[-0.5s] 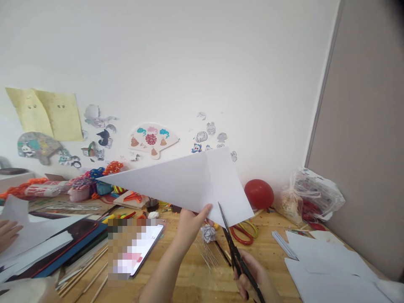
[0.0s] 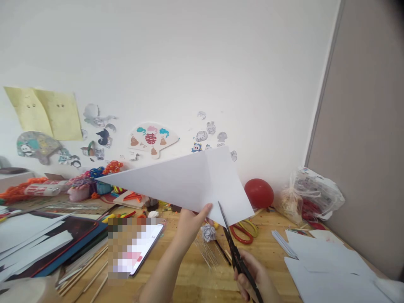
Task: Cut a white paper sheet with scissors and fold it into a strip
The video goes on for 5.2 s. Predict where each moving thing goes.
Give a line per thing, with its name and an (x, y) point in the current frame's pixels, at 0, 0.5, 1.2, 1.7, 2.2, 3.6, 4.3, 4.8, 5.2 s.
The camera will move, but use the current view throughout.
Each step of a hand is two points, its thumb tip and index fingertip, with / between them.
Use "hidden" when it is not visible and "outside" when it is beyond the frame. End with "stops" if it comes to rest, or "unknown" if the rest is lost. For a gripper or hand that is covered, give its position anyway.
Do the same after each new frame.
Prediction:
white paper folded into a triangle: (187, 180) (187, 180) (191, 183) (193, 183) (197, 184) (204, 190) (210, 194) stops
black scissors: (233, 249) (233, 249) (236, 247) (236, 248) (238, 247) (241, 250) (247, 249) stops
left hand: (214, 204)/(211, 216) (213, 204)/(212, 216) (218, 207)/(216, 218) (219, 207)/(216, 218) (218, 205)/(217, 217) (213, 202)/(210, 200) (224, 210)/(218, 203) stops
right hand: (239, 277)/(228, 251) (237, 276)/(228, 253) (241, 272)/(228, 249) (238, 272)/(230, 249) (241, 272)/(230, 250) (244, 271)/(232, 248) (251, 267)/(234, 246) (249, 264)/(235, 247) (247, 262)/(236, 242)

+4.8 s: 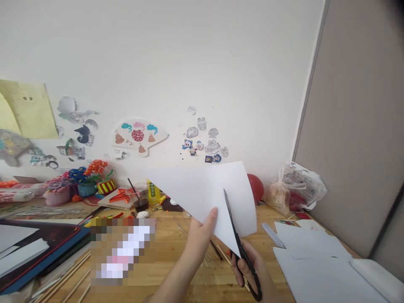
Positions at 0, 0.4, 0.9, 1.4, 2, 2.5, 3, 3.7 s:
white paper folded into a triangle: (201, 192) (201, 192) (206, 196) (208, 198) (210, 200) (213, 204) (213, 204) (216, 208)
black scissors: (239, 244) (239, 245) (242, 242) (244, 241) (245, 237) (247, 237) stops
left hand: (215, 207)/(210, 201) (216, 207)/(210, 201) (221, 211)/(216, 207) (224, 212)/(220, 209) (226, 215)/(222, 211) (228, 217)/(222, 214) (228, 219)/(224, 215) (232, 222)/(227, 220)
right hand: (238, 259)/(226, 243) (237, 257)/(227, 238) (237, 252)/(226, 240) (238, 243)/(228, 243) (241, 241)/(229, 238) (237, 240)/(231, 234) unknown

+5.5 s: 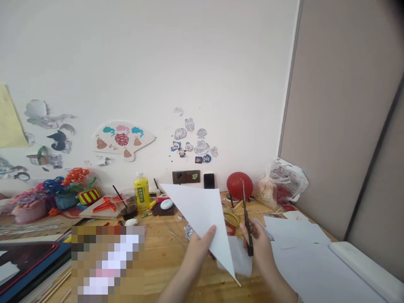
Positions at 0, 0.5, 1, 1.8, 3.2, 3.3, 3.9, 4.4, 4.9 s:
white paper folded into a triangle: (204, 214) (165, 226) (137, 227) (127, 231) (149, 250) (151, 255) stops
black scissors: (247, 223) (257, 225) (258, 225) (261, 235) stops
white rectangular paper strip: (239, 255) (239, 255) (239, 255) (230, 254) (276, 239) stops
white paper rose on a wooden stick: (191, 231) (191, 231) (191, 231) (191, 231) (189, 209) (190, 216) (179, 235) (178, 235) (174, 230)
left hand: (215, 226)/(214, 223) (181, 242)/(180, 241) (158, 236)/(160, 234) (157, 237)/(156, 232) (166, 238)/(170, 267) (161, 236)/(157, 265) (179, 244)/(177, 226) (179, 244)/(177, 226) (173, 239)/(164, 217)
right hand: (242, 223)/(241, 220) (267, 239)/(262, 235) (264, 241)/(260, 238) (242, 239)/(236, 227) (198, 212)/(198, 215) (199, 218)/(200, 223) (192, 240)/(189, 247) (190, 239)/(188, 249) (191, 234)/(193, 242)

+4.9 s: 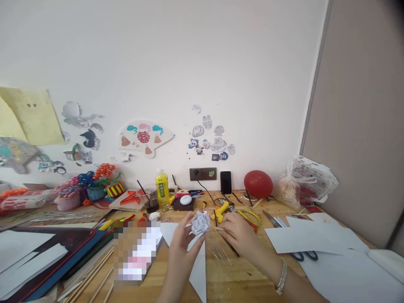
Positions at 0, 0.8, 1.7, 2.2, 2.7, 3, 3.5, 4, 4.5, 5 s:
white paper rose on a wooden stick: (201, 224) (230, 202) (236, 208) (238, 210) (238, 211) (238, 211) (223, 202) (242, 214) (245, 236) (247, 235)
left hand: (201, 232)/(190, 211) (227, 251)/(227, 269) (228, 256)/(231, 270) (228, 256)/(231, 273) (228, 258)/(232, 274) (229, 257)/(233, 272) (224, 250)/(227, 259) (210, 241)/(213, 242) (197, 245)/(202, 242) (183, 247)/(175, 233)
right hand: (218, 228)/(219, 237) (241, 216)/(220, 203) (244, 222)/(232, 205) (247, 223)/(236, 211) (248, 226)/(231, 203) (246, 227)/(230, 201) (221, 233)/(218, 235) (241, 212)/(236, 214) (243, 217)/(242, 216) (262, 196)/(257, 195)

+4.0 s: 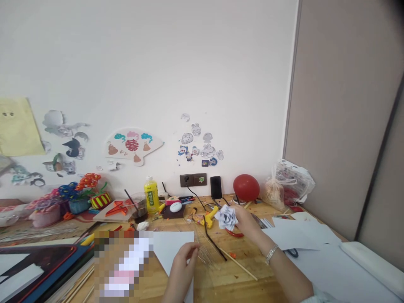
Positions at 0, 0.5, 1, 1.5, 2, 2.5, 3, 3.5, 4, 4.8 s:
white paper folded into a triangle: (174, 250) (174, 250) (180, 256) (182, 258) (184, 247) (223, 248) (230, 262) (210, 298) (213, 286) (236, 272)
white paper rose on a wooden stick: (227, 218) (233, 239) stops
left hand: (198, 248)/(201, 249) (186, 254)/(191, 250) (173, 257)/(164, 243) (176, 255)/(165, 243) (171, 239)/(159, 229) (192, 251)/(185, 237) (194, 246)/(193, 242) (163, 235)/(170, 232) (170, 235)/(175, 234) (194, 248)/(193, 260)
right hand: (228, 217)/(224, 219) (232, 221)/(231, 220) (248, 200)/(244, 199) (216, 286)/(204, 283) (213, 280)/(204, 274) (213, 269)/(203, 275) (218, 266)/(208, 261) (215, 279)/(211, 284) (216, 271)/(208, 274) (223, 250)/(217, 260)

